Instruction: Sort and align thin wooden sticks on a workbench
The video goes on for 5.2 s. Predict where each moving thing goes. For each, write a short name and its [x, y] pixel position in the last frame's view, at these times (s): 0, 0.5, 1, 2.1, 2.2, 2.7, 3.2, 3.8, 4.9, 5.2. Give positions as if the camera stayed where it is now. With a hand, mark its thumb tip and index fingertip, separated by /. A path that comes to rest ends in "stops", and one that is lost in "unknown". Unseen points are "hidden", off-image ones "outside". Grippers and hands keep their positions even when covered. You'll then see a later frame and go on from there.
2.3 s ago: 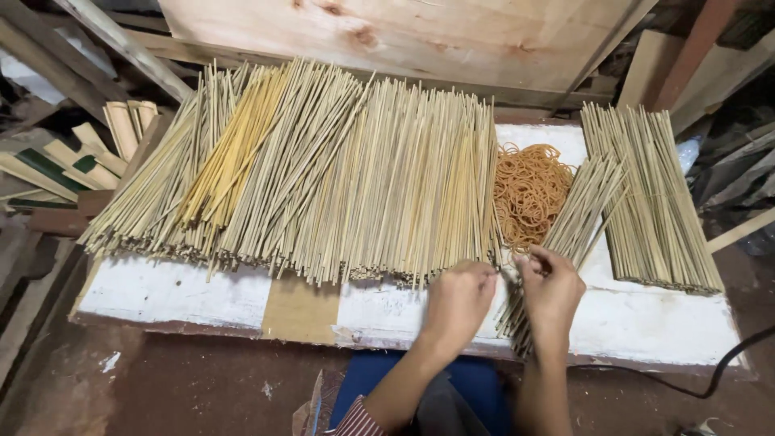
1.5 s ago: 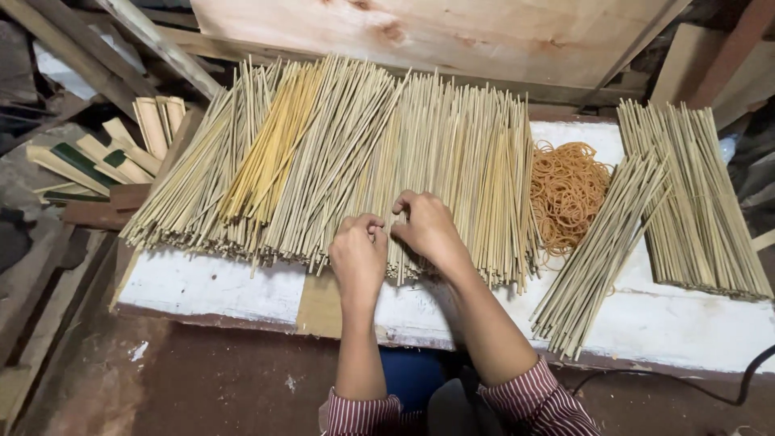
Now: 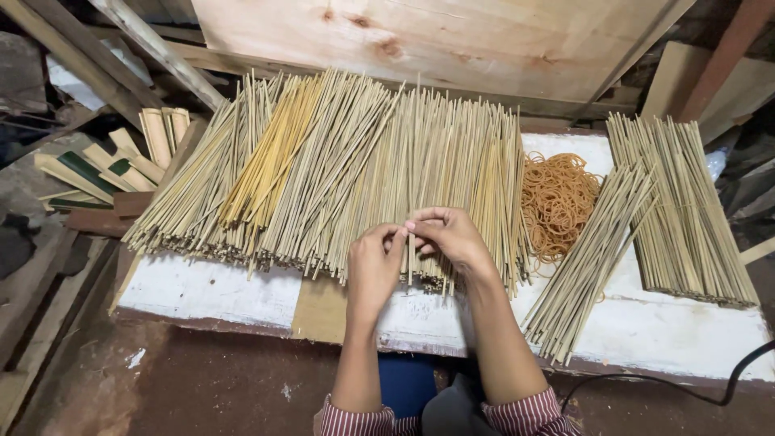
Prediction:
thin wooden stick: [414, 182] [568, 202] hidden hidden hidden hidden hidden hidden hidden hidden
thin wooden stick: hidden hidden hidden [399, 200] [411, 206] [591, 252] hidden hidden hidden hidden
left hand: [404, 236]/[409, 236] [527, 303]/[528, 290] [532, 287]/[526, 279] [402, 257]/[404, 237] [421, 269]/[416, 241] [565, 318]/[563, 292] [473, 265]/[476, 253] [380, 241]/[374, 240] [364, 244]/[364, 233] [364, 241]/[366, 233]
right hand: [405, 227]/[408, 219] [533, 279]/[542, 262] [544, 271]/[557, 259] [399, 231]/[399, 225] [414, 236]/[412, 227] [568, 293]/[573, 292] [507, 268]/[517, 256] [389, 230]/[384, 226] [379, 241]/[385, 223] [383, 235]/[383, 224]

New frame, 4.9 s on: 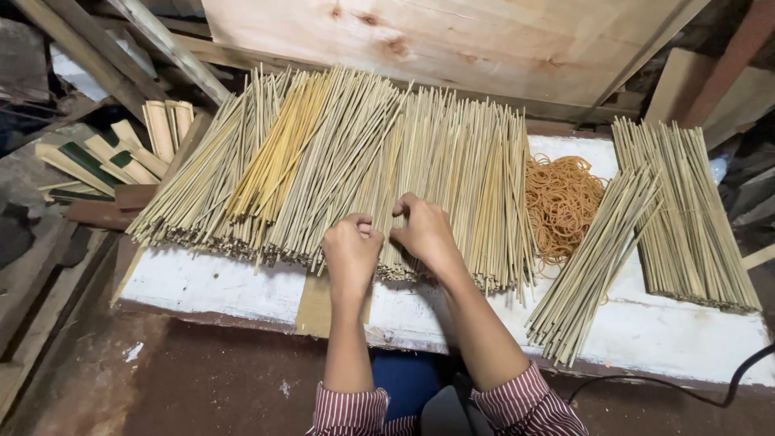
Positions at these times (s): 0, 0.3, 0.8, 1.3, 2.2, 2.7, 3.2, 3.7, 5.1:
thin wooden stick: hidden hidden [402, 182] [429, 156] hidden hidden hidden hidden hidden
left hand: [375, 240]/[375, 229] [375, 237]/[376, 229] [384, 237]/[385, 225] [397, 235]/[399, 222] [575, 307]/[568, 296] [379, 243]/[372, 236] [385, 242]/[384, 238] [449, 255]/[446, 241] [386, 249]/[382, 240]
right hand: [389, 238]/[395, 220] [393, 232]/[393, 221] [396, 220]/[403, 205] [404, 214]/[408, 205] [574, 278]/[593, 271] [398, 231]/[400, 222] [395, 232]/[404, 219] [444, 233]/[446, 216] [405, 239]/[415, 226]

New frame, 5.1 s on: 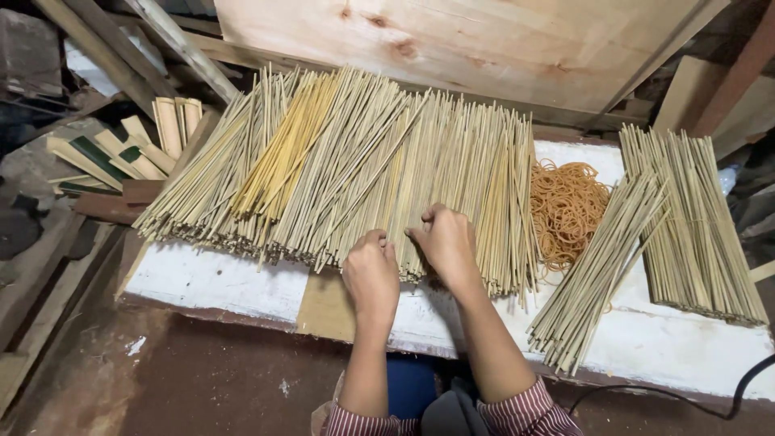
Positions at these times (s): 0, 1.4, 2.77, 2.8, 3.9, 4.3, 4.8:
thin wooden stick: hidden hidden hidden hidden [435, 187] [441, 166] hidden
left hand: [390, 252]/[386, 243] [368, 205]/[367, 188] [403, 245]/[402, 235] [404, 245]/[402, 237] [407, 251]/[401, 241] [430, 271]/[431, 241] [586, 354]/[601, 314]
right hand: [409, 243]/[420, 230] [406, 212]/[417, 198] [417, 240]/[425, 226] [410, 239]/[420, 224] [427, 236]/[429, 221] [430, 242]/[438, 224] [594, 322]/[600, 304]

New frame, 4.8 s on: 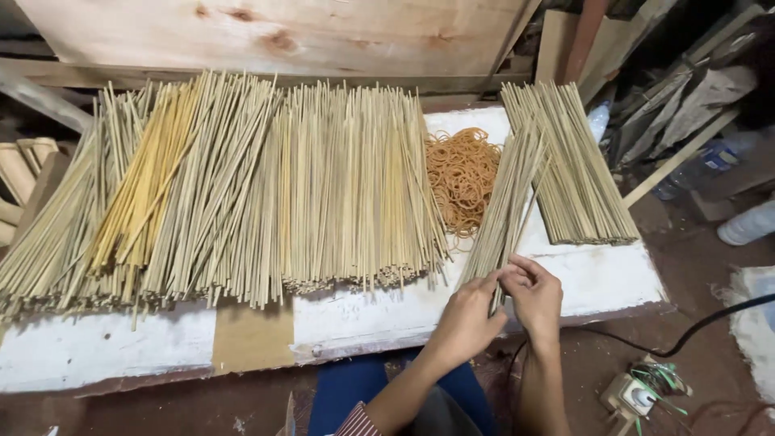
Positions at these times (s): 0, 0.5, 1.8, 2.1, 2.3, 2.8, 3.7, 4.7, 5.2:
bundle of thin wooden sticks: [501, 224] [505, 226] [554, 176] [567, 136] [556, 146] [556, 191] [497, 249] [347, 310] [364, 299]
left hand: [499, 309]/[506, 269] [511, 304]/[471, 257] [520, 296]/[504, 252] [543, 244]/[497, 178] [564, 224]/[527, 178] [564, 233]/[544, 195] [538, 285]/[528, 261] [381, 314]/[371, 287] [399, 306]/[381, 278]
right hand: [506, 276]/[509, 257] [507, 265]/[519, 267] [497, 251]/[486, 244] [481, 234]/[489, 226] [478, 232]/[485, 223] [485, 251]/[491, 242] [483, 279]/[481, 270] [508, 254]/[524, 240] [493, 254]/[499, 249]

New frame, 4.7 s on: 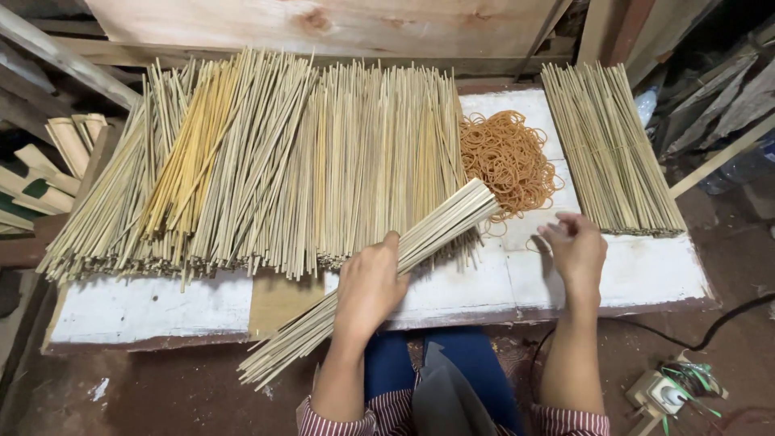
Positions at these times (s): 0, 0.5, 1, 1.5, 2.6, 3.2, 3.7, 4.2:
bundle of thin wooden sticks: [373, 281] [389, 271] [379, 280] [377, 290] [347, 326] [357, 150] [405, 205] [399, 168]
orange rubber band: hidden [527, 233] [467, 251] [468, 234] [396, 308] [442, 239] hidden hidden
left hand: [406, 286]/[397, 260] [425, 277]/[408, 251] [415, 279]/[394, 256] [394, 300]/[391, 262] [361, 328]/[397, 290] [400, 254]/[399, 178] [415, 174]/[371, 160] [410, 141]/[355, 121]
right hand: [537, 235]/[554, 222] [522, 234]/[528, 229] [471, 245]/[476, 247] [468, 272]/[448, 203] [497, 305]/[434, 219] [424, 270]/[432, 244] [393, 260]/[397, 258] [385, 255]/[394, 228]

